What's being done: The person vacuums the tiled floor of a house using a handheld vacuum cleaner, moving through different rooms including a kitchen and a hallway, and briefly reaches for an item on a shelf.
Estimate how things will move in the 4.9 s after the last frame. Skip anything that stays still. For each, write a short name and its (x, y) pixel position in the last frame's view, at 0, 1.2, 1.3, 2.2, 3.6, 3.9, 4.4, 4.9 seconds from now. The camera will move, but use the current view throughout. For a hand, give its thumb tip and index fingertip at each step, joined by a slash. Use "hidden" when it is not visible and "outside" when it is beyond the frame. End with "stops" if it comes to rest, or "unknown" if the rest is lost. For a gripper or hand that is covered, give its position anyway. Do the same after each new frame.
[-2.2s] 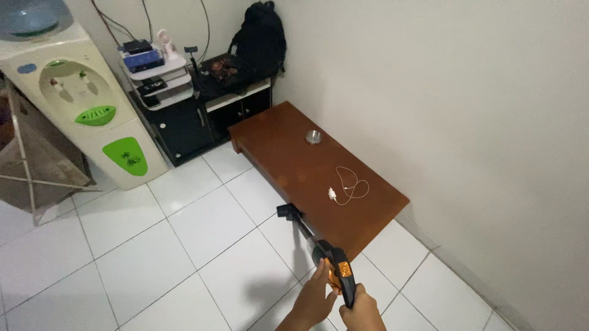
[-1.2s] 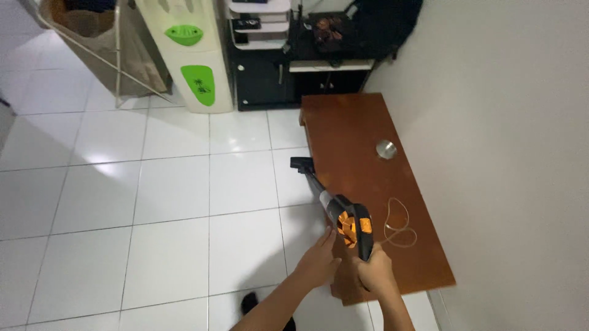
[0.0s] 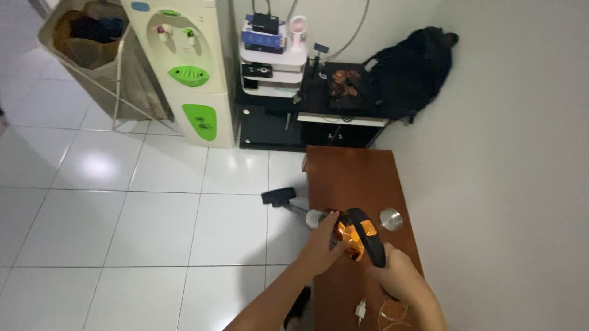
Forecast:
black and orange stick vacuum cleaner: (344, 226) (283, 112) (270, 102) (140, 84) outside outside outside outside
left hand: (347, 243)/(335, 213) (288, 119)/(280, 112) (273, 111)/(265, 106) (143, 88)/(130, 79) outside outside outside outside
right hand: (372, 269)/(377, 262) (320, 128)/(320, 120) (304, 118)/(306, 112) (175, 96)/(174, 86) outside outside outside outside

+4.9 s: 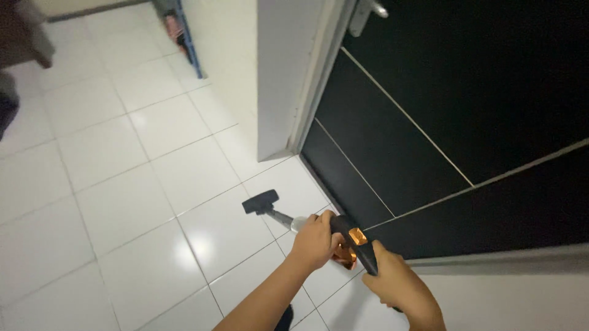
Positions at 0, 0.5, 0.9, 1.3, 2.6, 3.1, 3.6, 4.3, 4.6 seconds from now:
black and orange stick vacuum cleaner: (339, 227) (288, 174) (241, 119) (210, 84) outside outside outside outside outside
left hand: (339, 236)/(332, 220) (287, 181)/(281, 168) (242, 126)/(237, 116) (216, 102)/(205, 83) (143, 13)/outside outside outside outside outside
right hand: (369, 279)/(372, 256) (309, 209)/(317, 196) (258, 146)/(267, 136) (226, 109)/(236, 100) outside outside outside outside outside

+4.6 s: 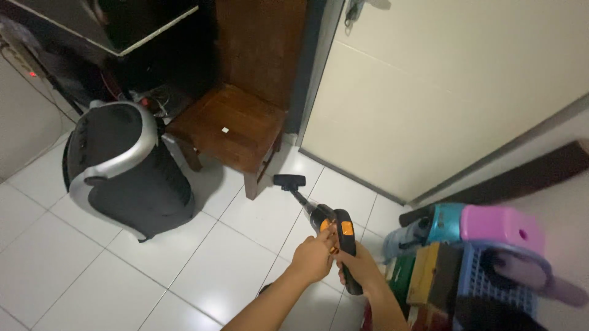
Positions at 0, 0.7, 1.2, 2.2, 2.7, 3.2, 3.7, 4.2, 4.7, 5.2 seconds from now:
black and orange stick vacuum cleaner: (329, 219) (320, 152) (349, 126) (225, 189) (170, 220) (136, 236) (42, 267) outside outside outside
left hand: (330, 257)/(333, 240) (323, 192)/(330, 166) (355, 131)/(351, 123) (227, 183)/(222, 182) (173, 211)/(173, 214) (137, 227)/(139, 231) (43, 263)/(40, 265) outside outside outside
right hand: (336, 253)/(337, 249) (331, 177)/(330, 174) (368, 140)/(368, 146) (263, 187)/(261, 186) (206, 220)/(200, 209) (176, 234)/(169, 222) (73, 258)/(79, 243) outside outside outside

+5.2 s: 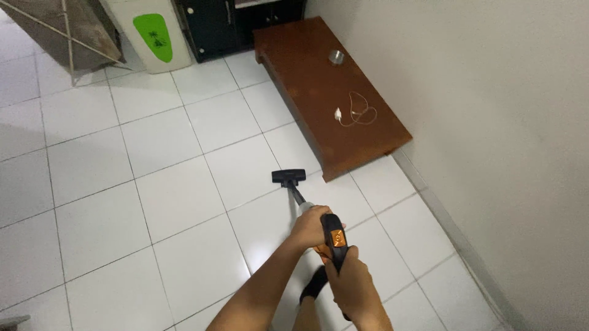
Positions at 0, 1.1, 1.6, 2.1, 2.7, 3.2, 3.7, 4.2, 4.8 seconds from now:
black and orange stick vacuum cleaner: (329, 226) (337, 104) (310, 60) (291, 35) outside outside outside outside outside
left hand: (345, 228)/(331, 224) (341, 110)/(334, 110) (316, 69)/(309, 69) (299, 34)/(290, 42) outside/(272, 5) outside outside outside outside
right hand: (326, 259)/(341, 268) (346, 117)/(356, 121) (318, 68)/(328, 72) (299, 46)/(309, 47) (285, 4)/(293, 6) outside outside outside outside

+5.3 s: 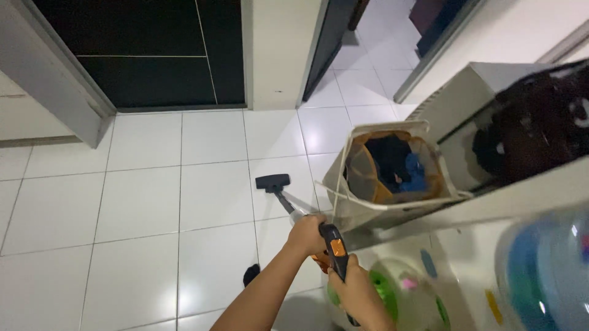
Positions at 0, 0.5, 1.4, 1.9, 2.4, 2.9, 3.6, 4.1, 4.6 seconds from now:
black and orange stick vacuum cleaner: (328, 234) (306, 159) (297, 69) (250, 50) (204, 17) (158, 19) (117, 1) (40, 7) outside
left hand: (328, 235)/(324, 229) (309, 163)/(305, 157) (302, 81)/(293, 76) (254, 60)/(246, 59) (211, 23)/(204, 27) (165, 26)/(156, 26) (130, 10)/(111, 14) (52, 17)/(49, 27) outside
right hand: (330, 270)/(342, 270) (309, 181)/(321, 180) (309, 75)/(316, 77) (265, 53)/(270, 55) (220, 15)/(226, 18) (180, 17)/(182, 18) outside outside/(63, 7) outside/(1, 33)

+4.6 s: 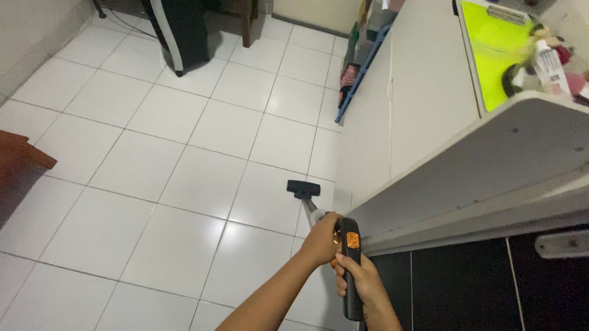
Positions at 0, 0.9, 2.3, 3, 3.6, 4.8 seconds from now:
black and orange stick vacuum cleaner: (345, 229) (345, 111) (318, 17) outside outside outside
left hand: (342, 239)/(340, 217) (345, 119)/(341, 112) (317, 21)/(314, 16) outside outside outside
right hand: (339, 254)/(338, 255) (344, 123)/(353, 127) (320, 27)/(329, 29) outside outside outside

